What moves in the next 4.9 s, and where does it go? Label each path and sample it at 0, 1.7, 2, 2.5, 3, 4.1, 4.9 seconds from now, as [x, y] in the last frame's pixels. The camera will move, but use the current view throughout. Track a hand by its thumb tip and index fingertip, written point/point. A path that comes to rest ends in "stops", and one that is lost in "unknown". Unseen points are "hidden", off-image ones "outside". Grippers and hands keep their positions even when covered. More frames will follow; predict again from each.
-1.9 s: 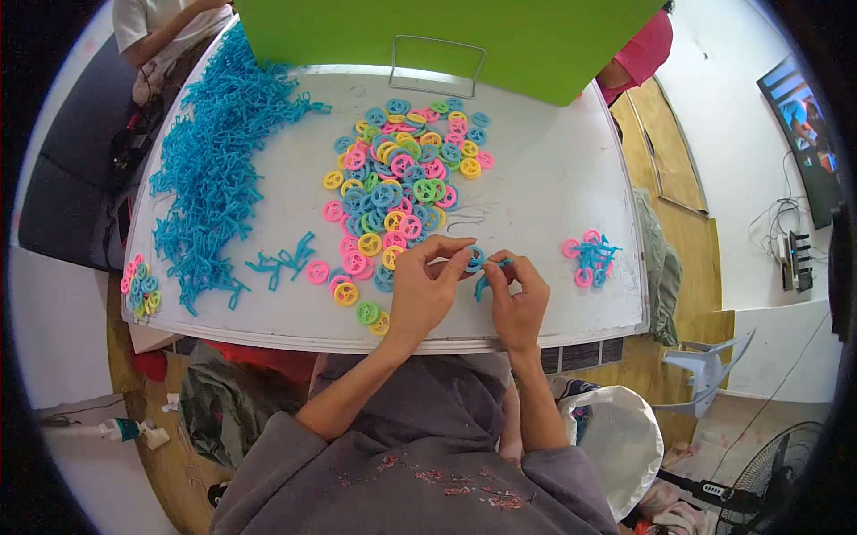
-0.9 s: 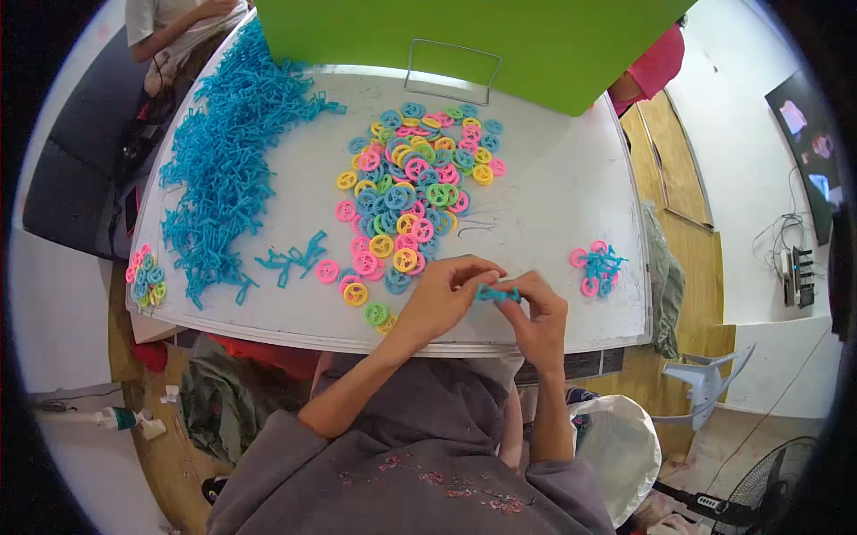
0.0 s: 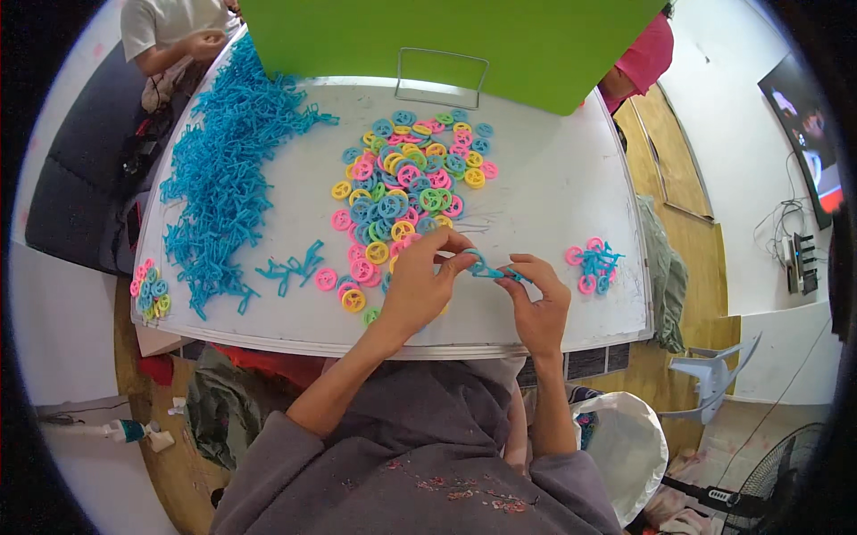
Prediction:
blue plastic toy bicycle frame: [498, 273] [512, 272] [511, 266] [513, 271] [515, 280] hidden hidden
blue plastic wheel: [473, 261] [490, 270] [489, 264] [491, 265] [486, 275] [566, 251] [566, 251]
blue plastic toy bicycle frame: [311, 259] [311, 259] [311, 259] [311, 259] [311, 259] [432, 282] [487, 270]
left hand: [471, 258]/[467, 250] [475, 264]/[487, 254] [478, 258]/[485, 252] [474, 256]/[487, 252] [486, 283]/[492, 267] [408, 278]/[408, 271] [443, 257]/[434, 252]
right hand: [503, 280]/[507, 268] [513, 274]/[508, 271] [512, 268]/[504, 267] [515, 273]/[520, 263] [516, 283]/[519, 273] [434, 303]/[447, 277] [489, 272]/[492, 264]

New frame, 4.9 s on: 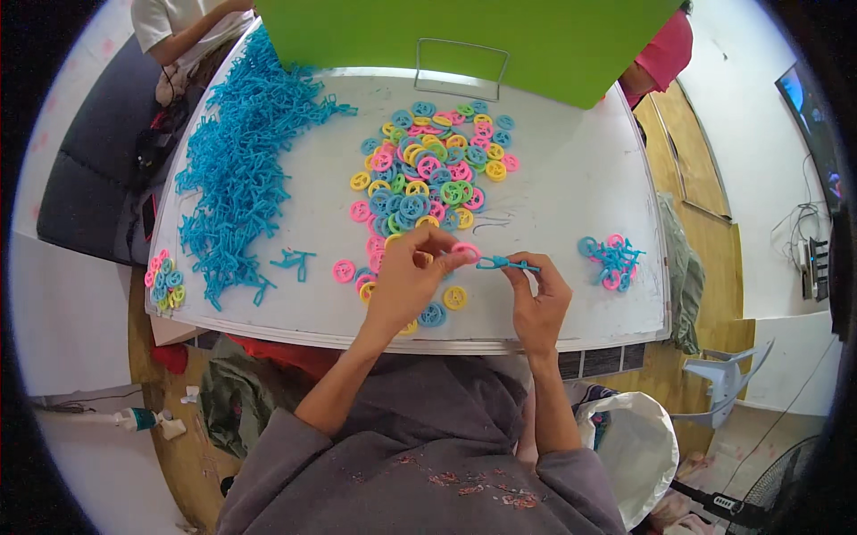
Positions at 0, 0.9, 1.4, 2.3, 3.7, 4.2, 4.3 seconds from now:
pink plastic wheel: [465, 254] [478, 262] [487, 255] [492, 256] hidden hidden hidden
pink plastic wheel: hidden hidden hidden hidden [444, 254] [479, 269] [478, 269]
left hand: [463, 250]/[454, 245] [480, 260]/[469, 260] [474, 257]/[489, 243] [477, 265]/[493, 242] [436, 245]/[437, 241] [479, 264]/[479, 264] [479, 264]/[477, 264]

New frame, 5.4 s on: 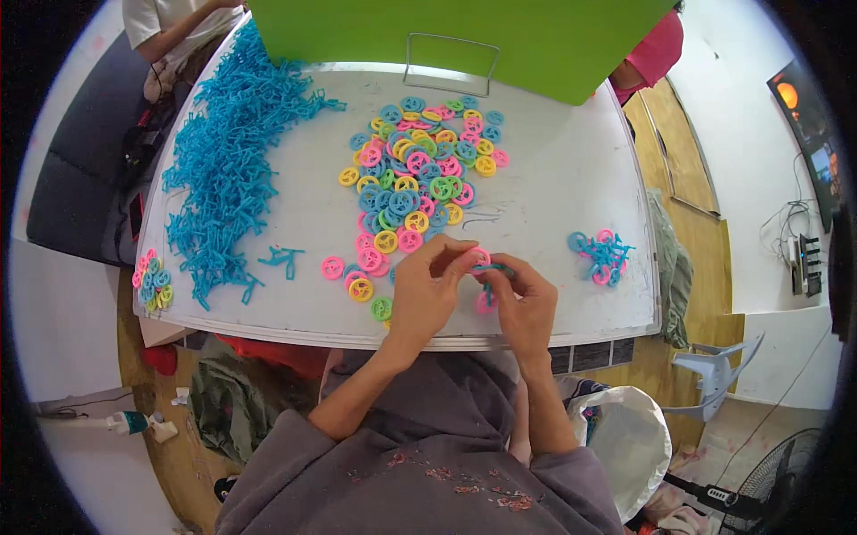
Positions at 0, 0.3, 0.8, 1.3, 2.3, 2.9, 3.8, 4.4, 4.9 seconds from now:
blue plastic toy bicycle frame: [493, 274] [491, 273] [484, 273] [484, 273] [487, 270] [605, 236] stops
blue plastic toy bicycle frame: [284, 257] [284, 257] [284, 257] [284, 257] [284, 257] [349, 270] [450, 290] [471, 275] [496, 286]
pink plastic wheel: hidden hidden hidden hidden hidden hidden hidden [373, 245] [466, 281]
left hand: [473, 257]/[473, 248] [471, 256]/[473, 243] [463, 244]/[464, 237] [466, 249]/[467, 240] [463, 258]/[468, 248] [296, 257]/[294, 246] [447, 272]/[445, 264] [373, 251]/[363, 241] [459, 276]/[454, 271]
right hand: [488, 272]/[489, 258] [486, 264]/[486, 260] [481, 265]/[483, 257] [481, 264]/[482, 258] [485, 271]/[490, 250] [606, 227]/[617, 215] [454, 298]/[453, 276] [460, 284]/[465, 269] [491, 292]/[500, 283]

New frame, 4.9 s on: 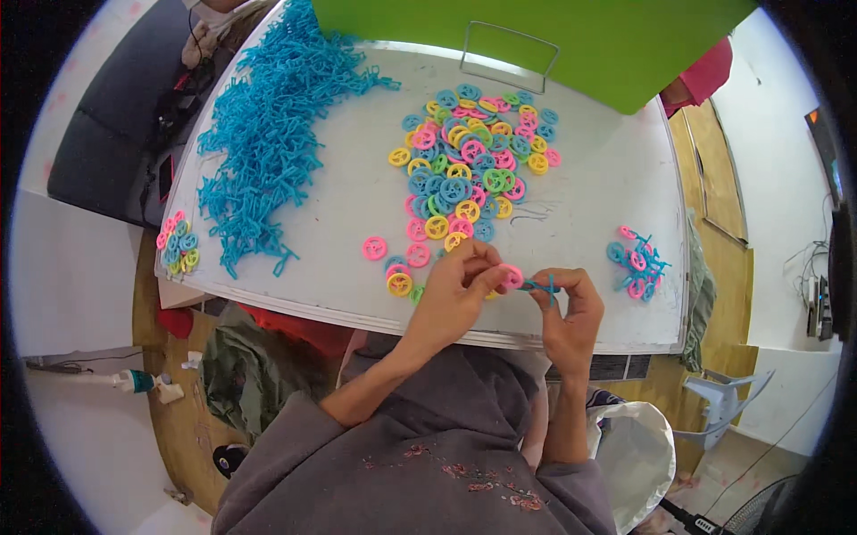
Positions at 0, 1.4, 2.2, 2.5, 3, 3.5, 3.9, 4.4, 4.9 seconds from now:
blue plastic toy bicycle frame: [541, 286] [544, 285] [533, 282] [535, 279] [533, 278] [530, 277] [553, 271] [571, 269] [561, 267]
pink plastic wheel: [510, 277] [519, 268] [517, 267] [516, 266] [514, 269] [511, 268] [529, 265] [542, 289] [544, 286]
left hand: [504, 271]/[499, 266] [513, 261]/[514, 263] [512, 262]/[515, 251] [512, 257]/[516, 248] [509, 260]/[516, 254] [507, 259]/[515, 252] [517, 267]/[529, 255] [435, 258]/[439, 242] [429, 249]/[414, 232]
right hand: [532, 292]/[543, 284] [529, 281]/[537, 276] [527, 279]/[536, 270] [523, 277]/[532, 267] [524, 278]/[529, 270] [519, 274]/[527, 267] [542, 269]/[559, 250] [560, 270]/[554, 264] [554, 267]/[549, 265]

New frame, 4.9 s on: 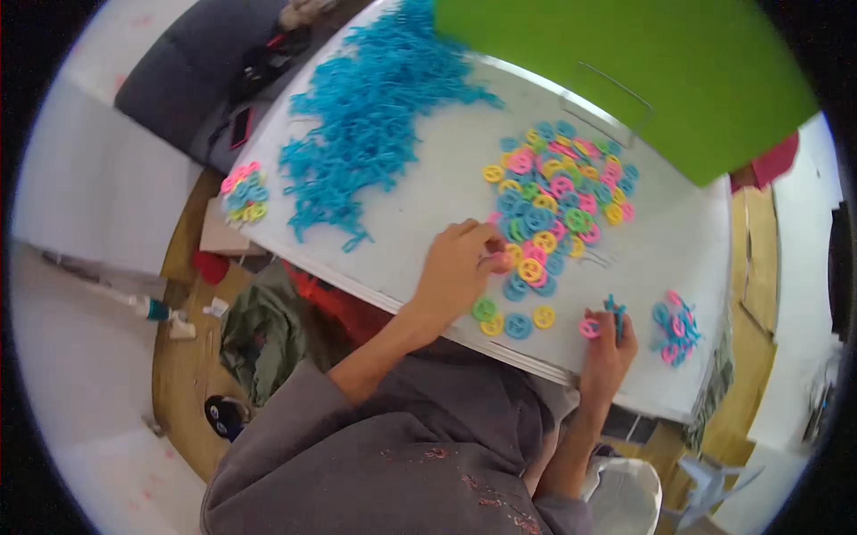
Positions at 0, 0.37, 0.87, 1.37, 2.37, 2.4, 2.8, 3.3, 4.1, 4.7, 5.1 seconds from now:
blue plastic toy bicycle frame: [613, 313] [611, 314] [612, 320] [594, 323] [580, 335] [580, 336] [593, 328] [597, 326] [580, 323] [600, 333] [622, 321]
pink plastic wheel: [591, 328] [590, 329] [589, 335] hidden hidden hidden [577, 351] [580, 352] [589, 330] [596, 312] [619, 310]
pink plastic wheel: [501, 261] [229, 192] [233, 181] hidden hidden hidden hidden hidden hidden hidden hidden
pink plastic wheel: [451, 252] [451, 252] [451, 252] [450, 252] [559, 317] [558, 318] [569, 314] [572, 315] [560, 309] [571, 329] [595, 330]
left hand: [498, 266]/[489, 247] [227, 187]/[224, 187] [227, 164]/[224, 162] [443, 260]/[444, 239] [552, 308]/[551, 306] [551, 311]/[551, 309] [559, 307]/[563, 307] [554, 304]/[566, 305] [552, 300]/[563, 296] [561, 322]/[575, 323] [566, 327]/[579, 314]
right hand: [604, 312]/[599, 309] [607, 315]/[602, 311] [606, 322]/[603, 314] [584, 325]/[591, 315] [568, 340]/[571, 327] [570, 340]/[572, 328] [573, 331]/[574, 323] [576, 329]/[575, 320] [565, 324]/[573, 311] [575, 340]/[603, 305] [615, 321]/[626, 297]

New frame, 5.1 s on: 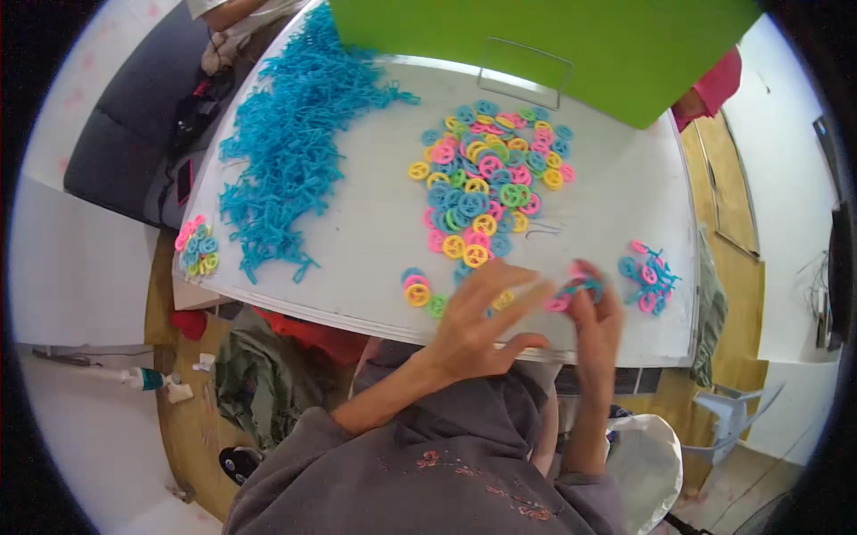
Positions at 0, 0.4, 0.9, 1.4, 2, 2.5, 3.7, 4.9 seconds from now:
blue plastic toy bicycle frame: [581, 285] [635, 250] [625, 254] stops
pink plastic wheel: [557, 301] [584, 288] [614, 272] stops
blue plastic toy bicycle frame: hidden hidden [310, 133] [406, 200] [549, 277] [553, 307] [543, 310] [556, 296]
yellow plastic wheel: [500, 300] [500, 300] [500, 300] [500, 300] [500, 300] [521, 286] [526, 287] [532, 287]
left hand: [521, 307]/[530, 291] [331, 187]/[336, 172] [313, 132]/[313, 128] [383, 188]/[389, 182] [478, 284]/[478, 268] [517, 293]/[514, 280] [521, 283]/[517, 282] [517, 279]/[530, 274]
right hand: [576, 286]/[583, 260] [624, 256]/[641, 237] [625, 251]/[633, 238] [537, 275]/[552, 241] [537, 285]/[547, 271] [552, 311]/[552, 299] [554, 313]/[549, 301] [545, 302]/[545, 294]

